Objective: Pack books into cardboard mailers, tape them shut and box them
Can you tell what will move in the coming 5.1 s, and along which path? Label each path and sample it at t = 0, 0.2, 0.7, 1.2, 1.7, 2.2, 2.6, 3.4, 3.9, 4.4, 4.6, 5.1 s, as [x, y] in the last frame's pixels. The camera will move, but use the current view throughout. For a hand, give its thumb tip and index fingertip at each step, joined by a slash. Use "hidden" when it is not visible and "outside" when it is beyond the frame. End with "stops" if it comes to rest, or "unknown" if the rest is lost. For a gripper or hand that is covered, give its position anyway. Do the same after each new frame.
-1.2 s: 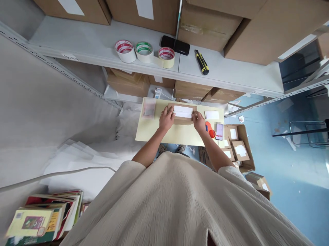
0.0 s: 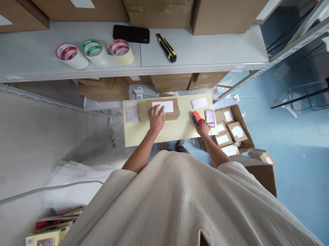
blue and orange tape dispenser: [197, 119] [197, 118] [182, 97] [169, 101] [168, 104] [163, 105] [159, 105] [157, 106] stops
left hand: [165, 113]/[165, 107] [165, 113]/[165, 107] [165, 113]/[167, 107] [163, 115]/[167, 107] [157, 98]/[155, 97] [153, 102]/[145, 96] [144, 106]/[136, 103] [150, 110]/[144, 108] [150, 113]/[149, 108] [157, 114]/[153, 102] stops
right hand: [196, 124]/[198, 124] [198, 123]/[198, 123] [190, 99]/[191, 100] [171, 108]/[178, 101] [171, 111]/[177, 102] [168, 111]/[173, 102] [165, 111]/[169, 102] [165, 111]/[166, 101] stops

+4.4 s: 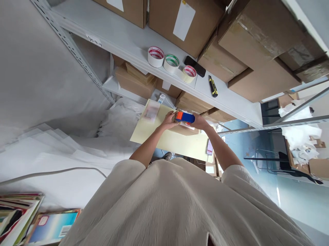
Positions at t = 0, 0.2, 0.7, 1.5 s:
blue and orange tape dispenser: [185, 118] [185, 118] [186, 118] [199, 124]
right hand: [187, 124]/[190, 118] [188, 124]/[191, 118] [188, 125]/[191, 119] [202, 131]/[204, 126]

